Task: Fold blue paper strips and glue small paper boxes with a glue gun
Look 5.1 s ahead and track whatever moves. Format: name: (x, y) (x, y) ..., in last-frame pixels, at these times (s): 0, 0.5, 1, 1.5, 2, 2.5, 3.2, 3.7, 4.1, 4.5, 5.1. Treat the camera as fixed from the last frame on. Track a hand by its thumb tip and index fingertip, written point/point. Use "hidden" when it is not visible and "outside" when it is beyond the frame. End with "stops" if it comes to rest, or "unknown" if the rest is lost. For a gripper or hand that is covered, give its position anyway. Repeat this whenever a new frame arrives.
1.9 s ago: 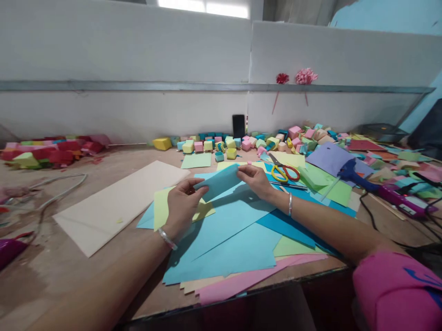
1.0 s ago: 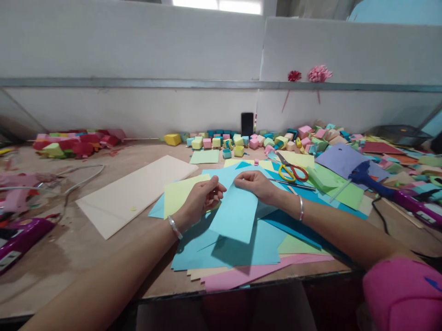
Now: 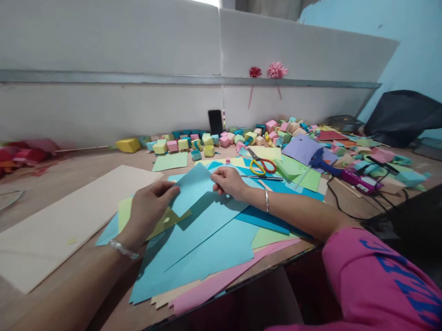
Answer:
small light blue paper piece: (192, 188) (194, 183) (201, 192) (200, 193) (201, 193) (196, 193) (196, 191) (196, 190) (199, 189) stops
slim silver craft knife: (267, 178) (267, 178) (254, 176) (248, 173) (235, 172) (213, 185) (210, 200) (212, 197) (215, 195) (218, 196) (217, 192)
left hand: (181, 189)/(178, 187) (196, 194)/(189, 173) (203, 208)/(200, 197) (200, 203)/(202, 200) (199, 202)/(202, 199) (194, 201)/(196, 200) (194, 202)/(193, 198) (196, 205)/(197, 191) (202, 208)/(204, 194) stops
right hand: (211, 177)/(212, 180) (208, 180)/(212, 179) (242, 174)/(243, 174) (264, 176)/(257, 176) (248, 174)/(245, 174) (218, 191)/(212, 188) (215, 200)/(217, 197) (218, 197)/(221, 198) (226, 196)/(223, 199) (225, 195)/(228, 199) (223, 195)/(224, 197)

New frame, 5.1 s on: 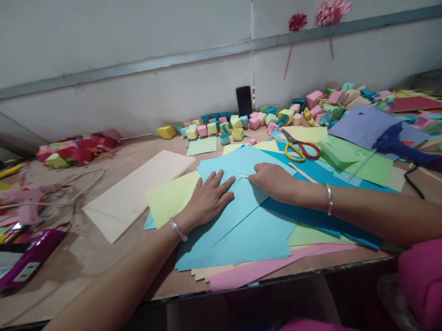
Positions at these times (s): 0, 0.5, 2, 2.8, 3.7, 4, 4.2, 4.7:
small light blue paper piece: (230, 172) (230, 171) (235, 170) (230, 184) (236, 192) (233, 187) (233, 187) (231, 170)
slim silver craft knife: (247, 177) (244, 175) (255, 150) (252, 156) stops
left hand: (232, 193)/(235, 178) (233, 193)/(237, 179) (237, 199)/(244, 184) (209, 181)/(219, 175) (225, 196)/(223, 185) (215, 182)/(218, 184) (215, 183)/(219, 184) (211, 173)/(212, 161)
right hand: (254, 180)/(254, 182) (250, 177)/(247, 177) (255, 159)/(252, 159) (244, 183)/(247, 176) (250, 185)/(248, 180) (249, 177)/(244, 175) (246, 172)/(247, 176) (248, 156)/(247, 160)

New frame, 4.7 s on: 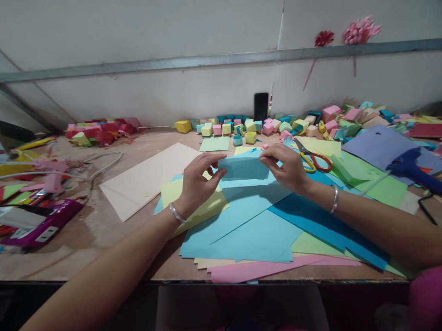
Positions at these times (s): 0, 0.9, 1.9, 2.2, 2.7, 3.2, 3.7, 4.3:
small light blue paper piece: (243, 169) (241, 170) (244, 188) (245, 190) stops
left hand: (225, 169)/(227, 158) (219, 168)/(227, 165) (230, 184)/(233, 184) (228, 184)/(232, 187) (227, 186)/(232, 192) (227, 187)/(231, 193) (237, 189)/(247, 184) (233, 188)/(228, 195)
right hand: (262, 158)/(260, 162) (260, 164)/(257, 166) (259, 178)/(259, 179) (260, 178)/(258, 181) (260, 180)/(265, 184) (260, 180)/(267, 187) (259, 185)/(255, 185) (266, 192)/(267, 196)

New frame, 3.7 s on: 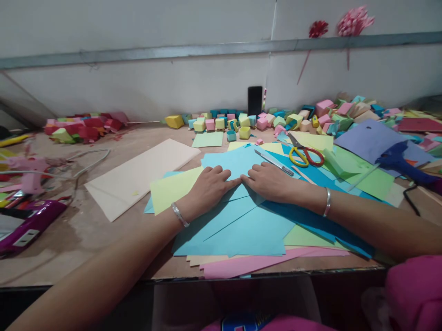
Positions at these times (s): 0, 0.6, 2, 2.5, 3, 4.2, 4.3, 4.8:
small light blue paper piece: (240, 187) (240, 188) (235, 177) (227, 178) (228, 172) (229, 177) (227, 177) (232, 168)
left hand: (230, 185)/(240, 180) (226, 185)/(220, 192) (219, 169)/(218, 163) (211, 160)/(207, 155) (216, 167)/(208, 155) (221, 166)/(220, 164) (223, 168)/(218, 161) (226, 179)/(227, 180)
right hand: (251, 181)/(248, 180) (259, 188)/(260, 192) (253, 166)/(254, 170) (248, 176)/(247, 177) (248, 178)/(244, 174) (247, 179)/(241, 177) (244, 178)/(243, 180) (246, 179)/(249, 183)

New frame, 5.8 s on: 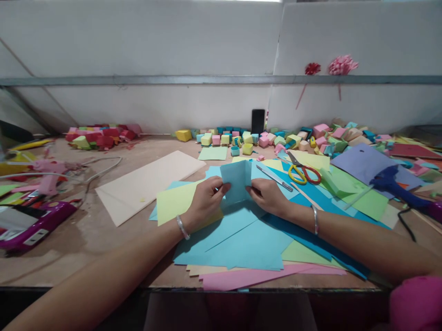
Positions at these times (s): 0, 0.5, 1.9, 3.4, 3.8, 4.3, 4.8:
small light blue paper piece: (236, 181) (237, 180) (241, 189) (239, 184) (242, 186) (244, 186) (238, 182)
slim silver craft knife: (276, 179) (276, 179) (276, 179) (276, 179) (276, 179) (263, 170) (264, 170)
left hand: (229, 184)/(223, 196) (230, 185)/(225, 194) (233, 191)/(225, 200) (231, 186)/(230, 194) (231, 193)/(233, 190) (232, 194)/(239, 198) (230, 193)/(233, 195)
right hand: (249, 188)/(257, 194) (247, 187)/(258, 195) (254, 175)/(259, 182) (254, 189)/(254, 192) (256, 191)/(255, 190) (269, 179)/(268, 181) (276, 173)/(272, 173)

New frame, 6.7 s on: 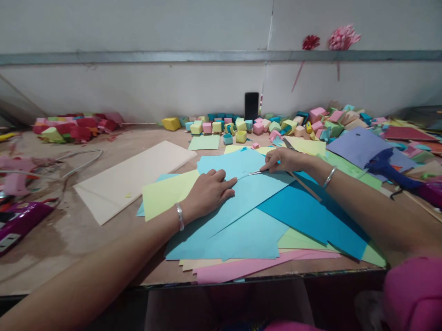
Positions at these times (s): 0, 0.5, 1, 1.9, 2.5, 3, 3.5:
slim silver craft knife: (259, 172) (254, 173) (254, 174) (249, 179) (248, 178) (243, 181) (248, 177)
left hand: (235, 191)/(237, 182) (235, 191)/(237, 182) (235, 191)/(238, 182) (235, 192)/(238, 182) (225, 183)/(230, 185) stops
right hand: (269, 172)/(260, 172) (265, 175)/(255, 174) (265, 176)/(255, 175) (261, 179)/(251, 178) (259, 177)/(249, 179) (256, 180)/(247, 184) (256, 178)/(249, 179)

